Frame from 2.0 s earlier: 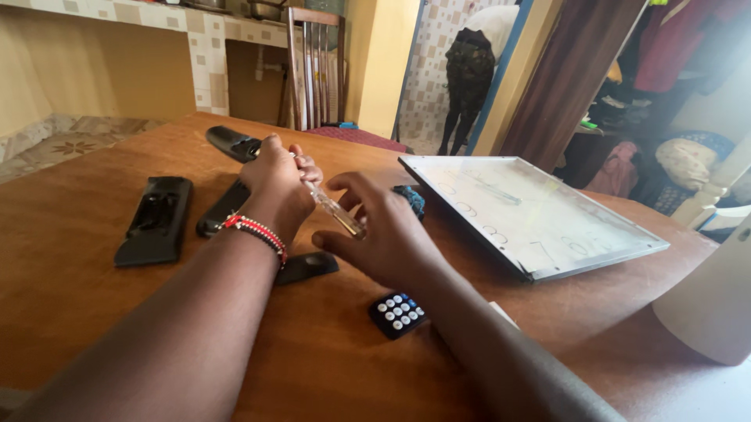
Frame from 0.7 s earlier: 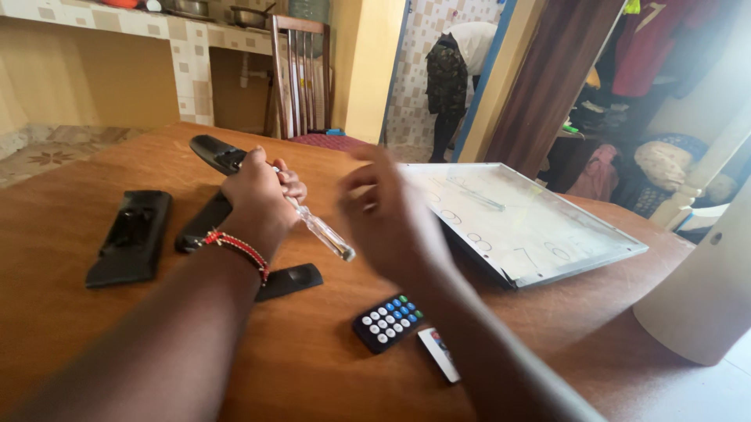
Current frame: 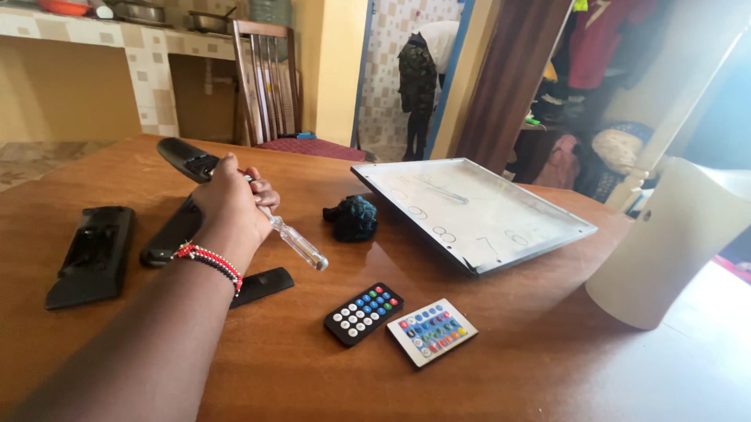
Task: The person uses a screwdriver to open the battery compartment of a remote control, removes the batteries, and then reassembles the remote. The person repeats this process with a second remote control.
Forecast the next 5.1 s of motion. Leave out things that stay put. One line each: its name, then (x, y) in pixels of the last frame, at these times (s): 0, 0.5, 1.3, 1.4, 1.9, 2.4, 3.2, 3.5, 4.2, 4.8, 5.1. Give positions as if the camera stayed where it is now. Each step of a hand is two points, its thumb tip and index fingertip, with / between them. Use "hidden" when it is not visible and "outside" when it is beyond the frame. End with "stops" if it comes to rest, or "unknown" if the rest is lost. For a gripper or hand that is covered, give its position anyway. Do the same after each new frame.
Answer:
long black remote with red batteries: (197, 163) (193, 148) (207, 158) (210, 165) (201, 172) (219, 167) (241, 156) (219, 172) (259, 161) (226, 156) (257, 172)
clear-handled screwdriver: (287, 233) (289, 219) (295, 235) (294, 242) (298, 239) (306, 221) (309, 209) (304, 221) (305, 211) (352, 192) (330, 227)
left hand: (226, 156)/(243, 176) (227, 133)/(248, 164) (238, 149)/(251, 168) (243, 154)/(258, 174) (241, 164)/(257, 183) (252, 161)/(257, 176) (269, 157)/(271, 173) (250, 162)/(261, 181) (286, 163)/(295, 187) (261, 163)/(266, 183) (286, 182)/(280, 201)
right hand: (643, 116)/(628, 107) (639, 133)/(625, 123) (399, 195)/(388, 183) (317, 224)/(329, 211) (292, 231)/(295, 203) (301, 222)/(298, 200) (306, 213)/(308, 202) (301, 231)/(300, 216) (308, 214)/(305, 205) (356, 199)/(354, 193) (324, 232)/(321, 221)

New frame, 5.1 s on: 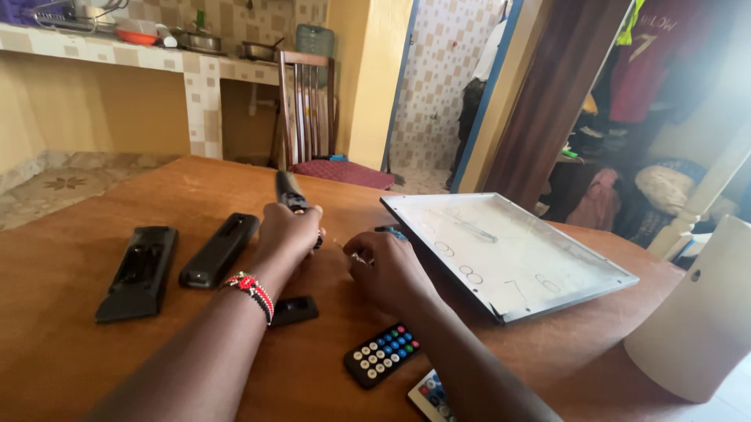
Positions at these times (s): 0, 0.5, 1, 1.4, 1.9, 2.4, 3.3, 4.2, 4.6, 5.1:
long black remote with red batteries: (291, 197) (319, 212) (308, 215) (291, 235) stops
clear-handled screwdriver: (358, 258) (359, 263) (358, 267) (358, 265) (358, 263) (363, 272) (363, 272) (363, 272) (353, 257) (353, 272)
small black remote with colored buttons: (384, 354) (384, 354) (384, 354) (384, 354) (382, 339) (376, 233) (385, 197) (331, 191) (333, 195) (342, 212)
left hand: (317, 208)/(310, 226) (311, 230)/(297, 231) (316, 227)/(290, 229) (396, 306)/(379, 266) (395, 345)/(360, 302) (377, 211)/(361, 209) (367, 188)/(370, 206) (340, 185)/(346, 196) (327, 183)/(344, 192) (335, 184)/(351, 201)
right hand: (352, 262)/(349, 250) (348, 270)/(352, 252) (366, 254)/(360, 241) (383, 250)/(375, 236) (379, 243)/(372, 235) (384, 207)/(371, 217) (393, 200)/(394, 178) (358, 259)/(367, 206) (367, 269)/(362, 248) (349, 272)/(363, 263)

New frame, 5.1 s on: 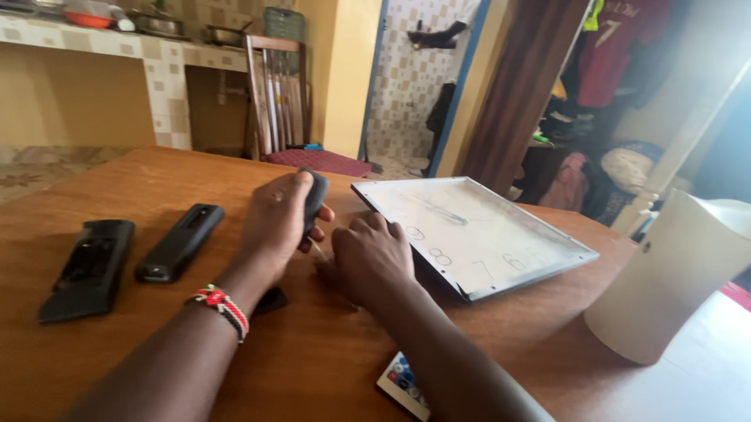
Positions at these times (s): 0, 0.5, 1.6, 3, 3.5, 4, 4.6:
clear-handled screwdriver: (327, 263) (343, 210) (347, 223) (359, 220) (356, 220) (345, 223) (365, 240)
small black remote with colored buttons: (312, 202) (294, 192) (325, 200) (314, 216) (318, 220) (318, 219) (307, 204)
left hand: (305, 174)/(323, 191) (274, 162)/(312, 167) (318, 179)/(339, 194) (269, 153)/(332, 208) (281, 156)/(337, 211) (284, 157)/(331, 211) (287, 183)/(326, 186)
right hand: (323, 262)/(338, 253) (348, 220)/(343, 206) (338, 214)/(328, 195) (344, 217)/(345, 215) (345, 225)/(343, 221) (345, 220)/(344, 220) (351, 197)/(347, 182)

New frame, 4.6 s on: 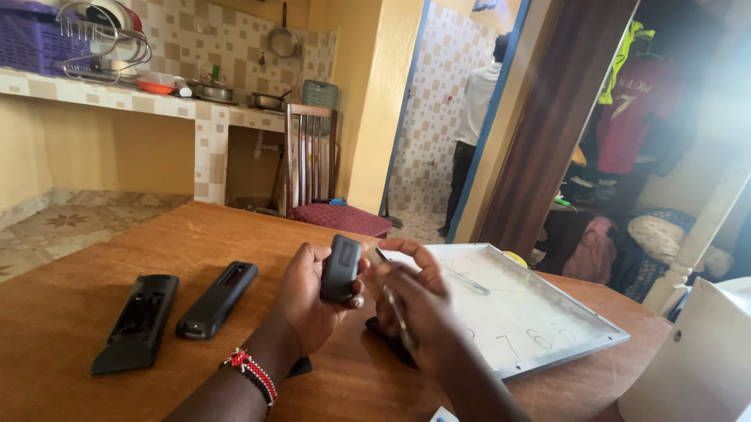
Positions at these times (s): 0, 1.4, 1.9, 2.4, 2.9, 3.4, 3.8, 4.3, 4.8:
clear-handled screwdriver: (395, 311) (369, 330) (351, 321) (334, 304) (346, 312) (460, 306) (449, 303) (452, 325) (387, 348)
small black remote with colored buttons: (340, 268) (329, 259) (320, 252) (311, 247) (332, 246) (368, 264) (381, 273) (342, 265) (337, 256)
left hand: (324, 248)/(359, 252) (320, 238)/(342, 238) (311, 231)/(329, 233) (298, 230)/(315, 230) (328, 237)/(348, 243) (363, 261)/(371, 271) (371, 270)/(387, 289) (338, 242)/(350, 236) (345, 240)/(333, 220)
right hand: (383, 267)/(379, 252) (351, 317)/(347, 306) (341, 310)/(337, 292) (330, 306)/(328, 276) (346, 315)/(337, 295) (364, 314)/(369, 307) (356, 333)/(364, 319) (358, 305)/(365, 304) (360, 306)/(358, 298)

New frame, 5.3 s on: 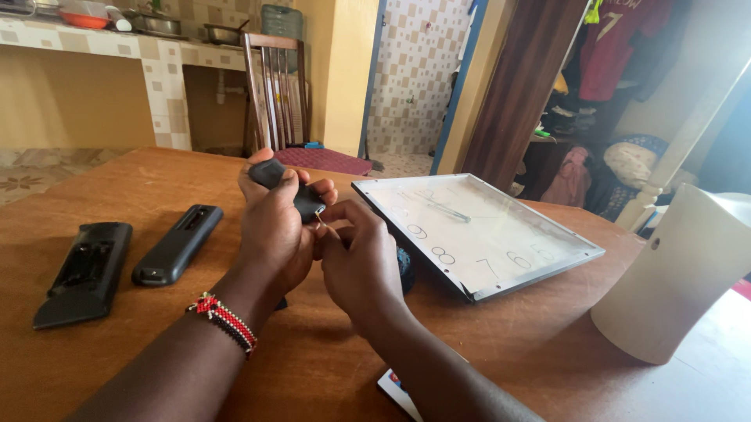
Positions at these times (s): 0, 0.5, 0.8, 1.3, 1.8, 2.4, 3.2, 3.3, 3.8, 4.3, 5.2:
clear-handled screwdriver: (325, 227) (316, 221) (358, 301) (357, 301) (347, 267) (335, 231) (337, 304) stops
small black remote with colored buttons: (289, 191) (282, 188) (292, 169) (301, 164) (301, 181) (300, 199) (304, 215) (308, 211) (307, 212) (301, 202) (333, 217)
left hand: (290, 174)/(275, 153) (279, 170)/(271, 154) (297, 161)/(294, 137) (311, 163)/(306, 132) (312, 171)/(312, 148) (286, 177)/(312, 172) (309, 199)/(305, 191) (316, 203)/(313, 192) (316, 202)/(315, 201) (315, 222)/(312, 212) (321, 188)/(319, 192)
right hand: (316, 229)/(316, 225) (309, 227)/(314, 225) (315, 235)/(312, 228) (320, 227)/(321, 222) (316, 234)/(330, 226) (343, 232)/(341, 233) (317, 243)/(323, 235) (323, 240)/(325, 231) (314, 252)/(329, 240) (317, 253)/(331, 242) (340, 239)/(335, 202)

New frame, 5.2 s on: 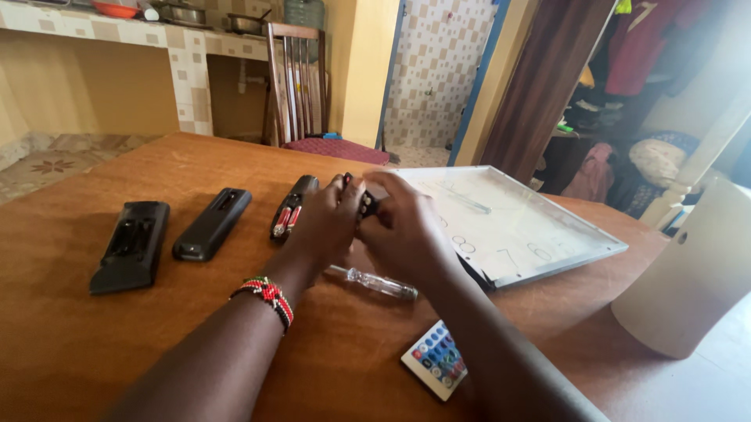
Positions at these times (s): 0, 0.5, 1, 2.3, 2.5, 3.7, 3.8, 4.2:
small black remote with colored buttons: (361, 199) (371, 208) (371, 212) (327, 176) (324, 186) (346, 189) (362, 186) (350, 174)
dark blue-black cloth: hidden (398, 259) (398, 259) (348, 192) (344, 210) (384, 191) (404, 186) (381, 167)
left hand: (351, 171)/(348, 176) (364, 203)/(362, 207) (360, 202)/(354, 214) (317, 151)/(336, 165) (322, 149)/(343, 162) (325, 145)/(342, 152) (340, 154)/(358, 164) (332, 162)/(349, 166)
right hand: (368, 220)/(364, 185) (377, 213)/(364, 195) (381, 212)/(364, 200) (329, 212)/(332, 182) (333, 224)/(334, 195) (365, 201)/(365, 189) (379, 188)/(385, 183) (373, 201)/(365, 174)

